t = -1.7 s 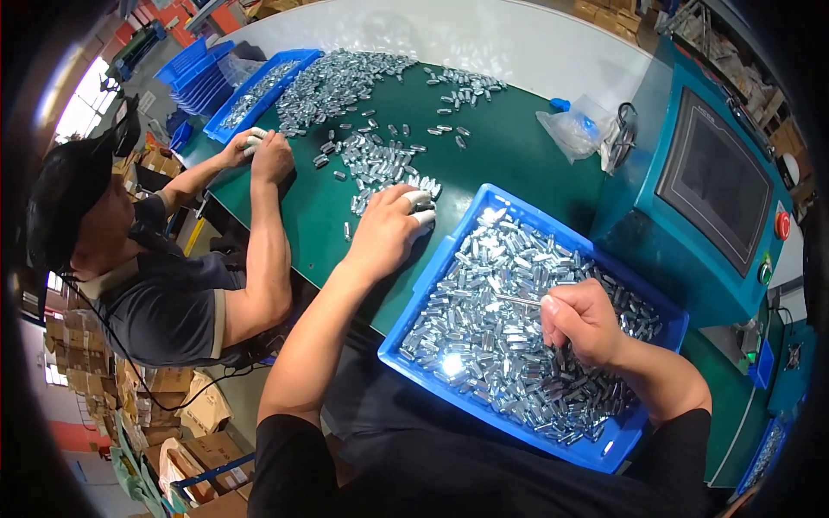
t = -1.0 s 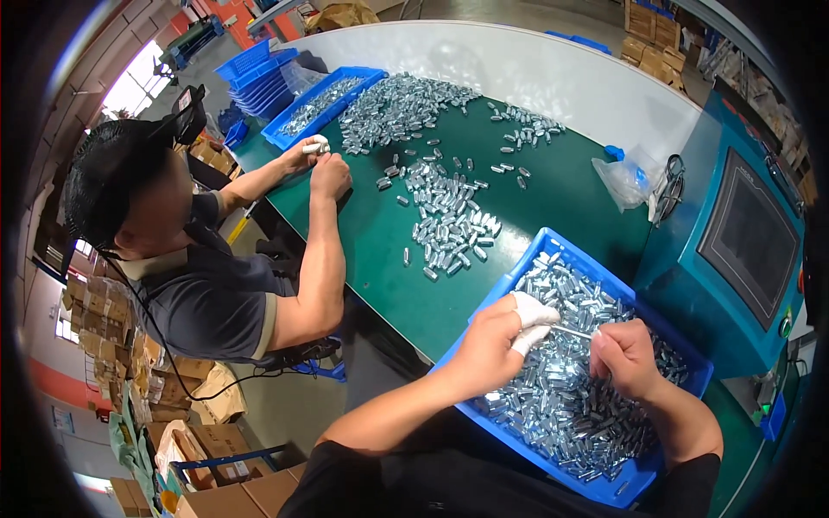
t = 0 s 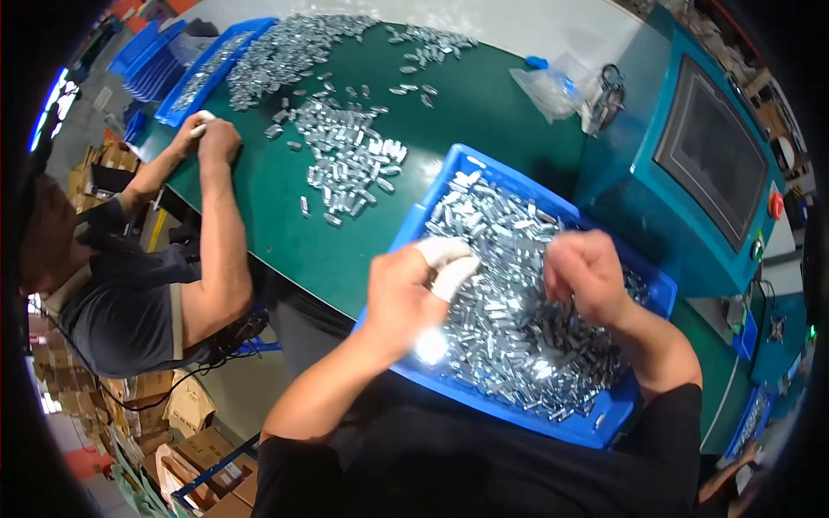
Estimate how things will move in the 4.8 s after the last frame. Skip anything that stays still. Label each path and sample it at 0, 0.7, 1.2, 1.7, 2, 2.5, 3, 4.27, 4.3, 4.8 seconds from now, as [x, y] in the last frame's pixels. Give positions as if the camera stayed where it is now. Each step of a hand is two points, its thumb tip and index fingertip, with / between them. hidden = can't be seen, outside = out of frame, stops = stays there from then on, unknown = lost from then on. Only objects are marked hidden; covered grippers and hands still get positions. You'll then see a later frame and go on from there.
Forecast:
thin metal rod tool: [528, 269] [551, 228] [528, 245] [520, 262] [510, 265] [509, 287] [515, 296] [513, 271] [512, 272] [503, 288]
silver coupling nut: hidden hidden hidden [482, 259] [471, 259] [481, 284] [497, 297] hidden hidden hidden
silver coupling nut: [304, 206] [304, 206] [304, 206] [304, 206] [304, 206] [304, 206] [304, 206] [459, 267] [465, 270] [474, 284]
left hand: [470, 265]/[467, 250] [539, 405]/[567, 366] [335, 232]/[335, 217] [484, 266]/[498, 250] [466, 261]/[479, 245] [484, 290]/[488, 281] [502, 304]/[500, 290] [421, 249]/[429, 234] [457, 268]/[471, 253] [479, 288]/[489, 261]
right hand: [552, 242]/[559, 289] [581, 233]/[575, 275] [558, 248]/[560, 287] [544, 263]/[556, 297] [539, 264]/[549, 296] [522, 292]/[536, 297] [516, 289]/[533, 329] [541, 270]/[550, 305] [542, 270]/[551, 305] [516, 294]/[532, 303]

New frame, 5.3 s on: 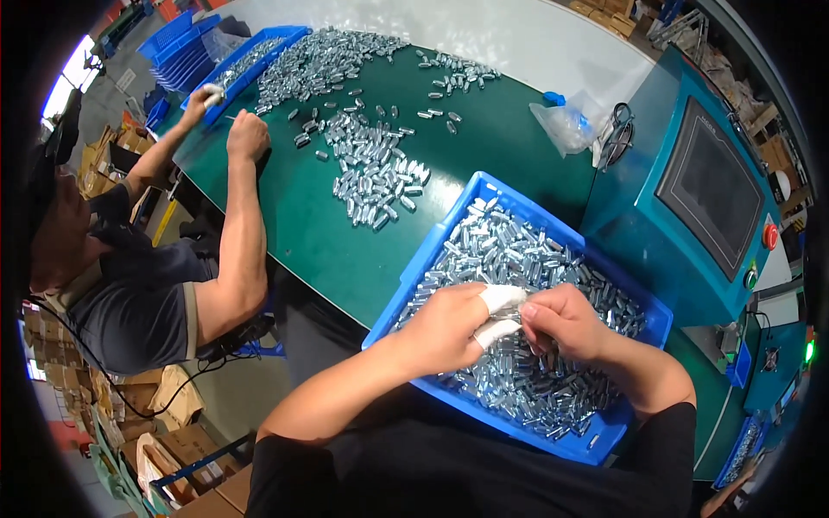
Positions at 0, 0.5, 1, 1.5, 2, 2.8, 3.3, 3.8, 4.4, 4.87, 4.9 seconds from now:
thin metal rod tool: [521, 310] [517, 297] [516, 300] [521, 294] [524, 308] [534, 279] [518, 294] [508, 296] [510, 296] [511, 314] [510, 320]
silver coupling nut: hidden hidden hidden [492, 291] [507, 307] hidden hidden hidden hidden hidden hidden
silver coupling nut: hidden hidden hidden hidden hidden hidden hidden [471, 290] [471, 291] [488, 310] [491, 319]
left hand: [503, 323]/[518, 292] [384, 230]/[379, 216] [395, 229]/[392, 217] [501, 299]/[508, 284] [518, 319]/[510, 305] [461, 313]/[468, 292] [389, 231]/[396, 221] [474, 296]/[480, 284] [470, 292]/[478, 279] [492, 316]/[497, 308] [495, 318]/[499, 312]
right hand: [524, 305]/[536, 341] [545, 295]/[553, 331] [546, 296]/[552, 333] [547, 289]/[557, 323] [530, 308]/[544, 331] [565, 273]/[570, 316] [547, 295]/[556, 328] [532, 299]/[543, 324] [539, 296]/[550, 323] [520, 319]/[536, 328] [516, 324]/[533, 331]

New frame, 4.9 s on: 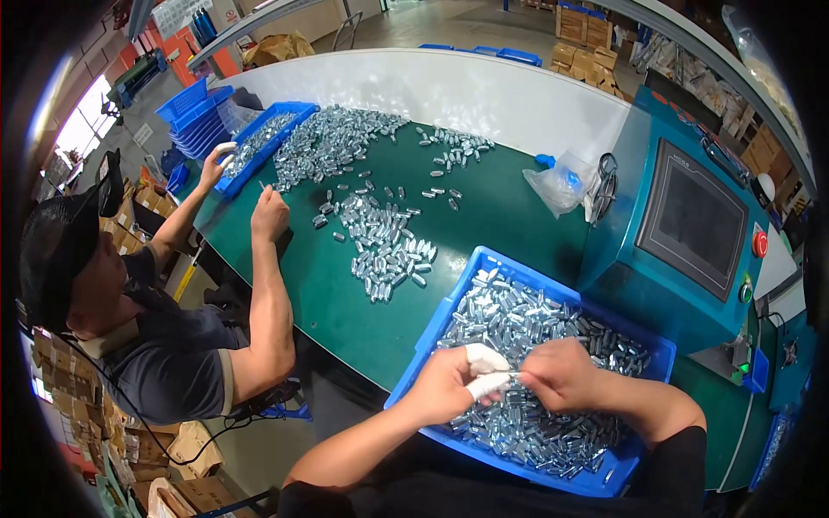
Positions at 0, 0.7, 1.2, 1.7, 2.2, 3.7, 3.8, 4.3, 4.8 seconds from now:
thin metal rod tool: [513, 373] [531, 346] [530, 343] [522, 346] [513, 349] [532, 340] [525, 345] [532, 342] [532, 337]
silver coupling nut: hidden hidden hidden [402, 302] [478, 348] hidden hidden hidden hidden
silver coupling nut: hidden hidden hidden hidden hidden hidden [376, 300] [449, 313] [501, 337]
left hand: [500, 372]/[503, 367] [471, 345]/[478, 344] [384, 293]/[376, 278] [397, 306]/[395, 298] [478, 354]/[482, 340] [402, 310]/[394, 300] [378, 306]/[370, 298] [451, 320]/[454, 296] [495, 330]/[499, 322]
right hand: [519, 375]/[536, 380] [554, 344]/[565, 370] [552, 338]/[565, 371] [548, 347]/[556, 374] [543, 347]/[557, 373] [551, 337]/[563, 369] [547, 342]/[558, 371] [553, 338]/[562, 370] [550, 332]/[565, 362]

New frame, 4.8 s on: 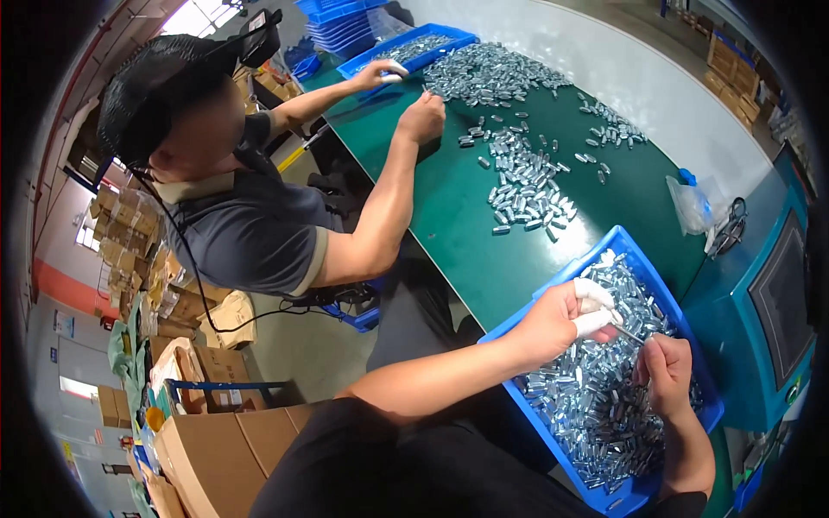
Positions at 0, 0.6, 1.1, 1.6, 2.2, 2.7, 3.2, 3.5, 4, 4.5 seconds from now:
thin metal rod tool: [631, 335] [622, 355] [618, 361] [633, 338] [636, 326] [634, 332] [631, 337] [624, 357] [622, 355] [658, 302]
silver coupling nut: [610, 321] [608, 349] [605, 357] hidden hidden hidden hidden hidden hidden hidden
silver coupling nut: hidden hidden hidden hidden [604, 276] [617, 315] [614, 326] [613, 351] [610, 354] hidden
left hand: [609, 313]/[613, 306] [614, 356]/[611, 349] [604, 362]/[611, 349] [517, 239]/[515, 227] [603, 283]/[612, 270] [616, 306]/[623, 300] [616, 330]/[616, 325] [615, 359]/[617, 351] [608, 362]/[617, 346] [586, 310]/[590, 292]
right hand: [649, 338]/[645, 373] [626, 353]/[629, 377] [629, 358]/[632, 390] [656, 342]/[646, 378] [653, 334]/[645, 367] [647, 336]/[643, 367] [641, 338]/[638, 367] [626, 361]/[624, 383] [635, 357]/[630, 386] [674, 318]/[656, 353]

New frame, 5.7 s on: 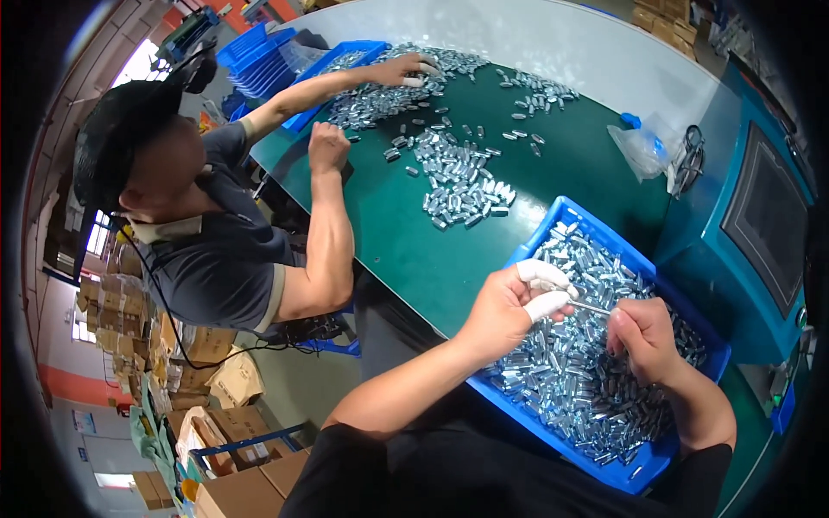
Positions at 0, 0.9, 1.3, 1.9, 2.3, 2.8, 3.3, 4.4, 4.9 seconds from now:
thin metal rod tool: [592, 307] [606, 321] [608, 323] [606, 316] [604, 311] [601, 305] [602, 307] hidden [606, 289]
silver coupling nut: [563, 297] [582, 315] [586, 315] [587, 329] hidden hidden hidden hidden hidden
left hand: [561, 294]/[566, 283] [589, 321]/[578, 312] [592, 320]/[585, 313] [593, 337]/[590, 320] [568, 333]/[568, 307] [507, 292]/[515, 270] [439, 236]/[438, 227] [597, 343]/[601, 323] [515, 244]/[520, 224]
right hand: [617, 312]/[619, 342] [611, 324]/[617, 345] [615, 326]/[618, 341] [611, 315]/[610, 352] [639, 289]/[636, 329] [623, 301]/[623, 341] [626, 308]/[624, 344] [612, 318]/[619, 356] [634, 288]/[630, 329]

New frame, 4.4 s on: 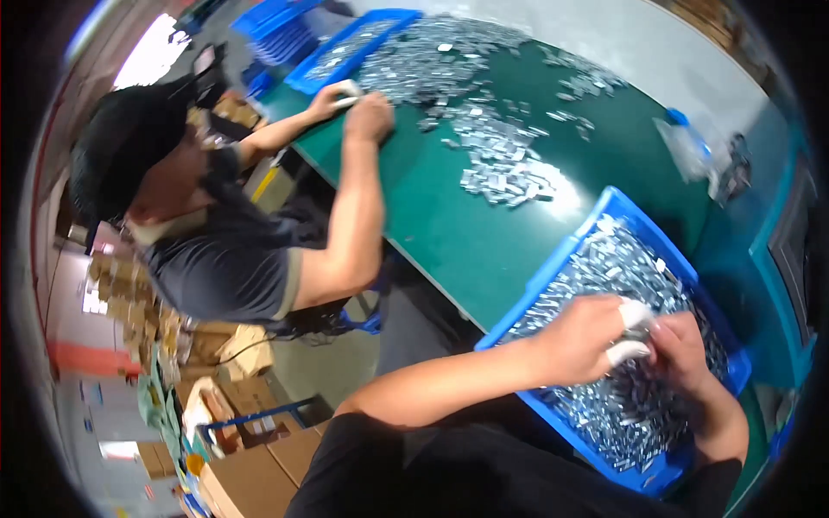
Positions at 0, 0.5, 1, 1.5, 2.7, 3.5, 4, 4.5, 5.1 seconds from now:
thin metal rod tool: hidden [652, 293] [632, 306] [637, 307] [628, 349] [646, 303] [623, 313] stops
silver coupling nut: hidden hidden hidden [579, 262] [617, 352] hidden hidden hidden hidden
left hand: [637, 349]/[645, 329] [562, 233]/[570, 213] [535, 207]/[550, 194] [581, 258]/[579, 249] [618, 357]/[618, 346] [576, 207]/[588, 186] [538, 186]/[559, 173] [510, 219]/[522, 201] [596, 315]/[599, 302]
right hand: [652, 324]/[653, 363] [680, 296]/[669, 337] [660, 313]/[651, 345] [664, 314]/[653, 347] [638, 342]/[638, 386] [673, 312]/[662, 345] [649, 323]/[646, 349] [649, 324]/[646, 351] [635, 327]/[640, 342]

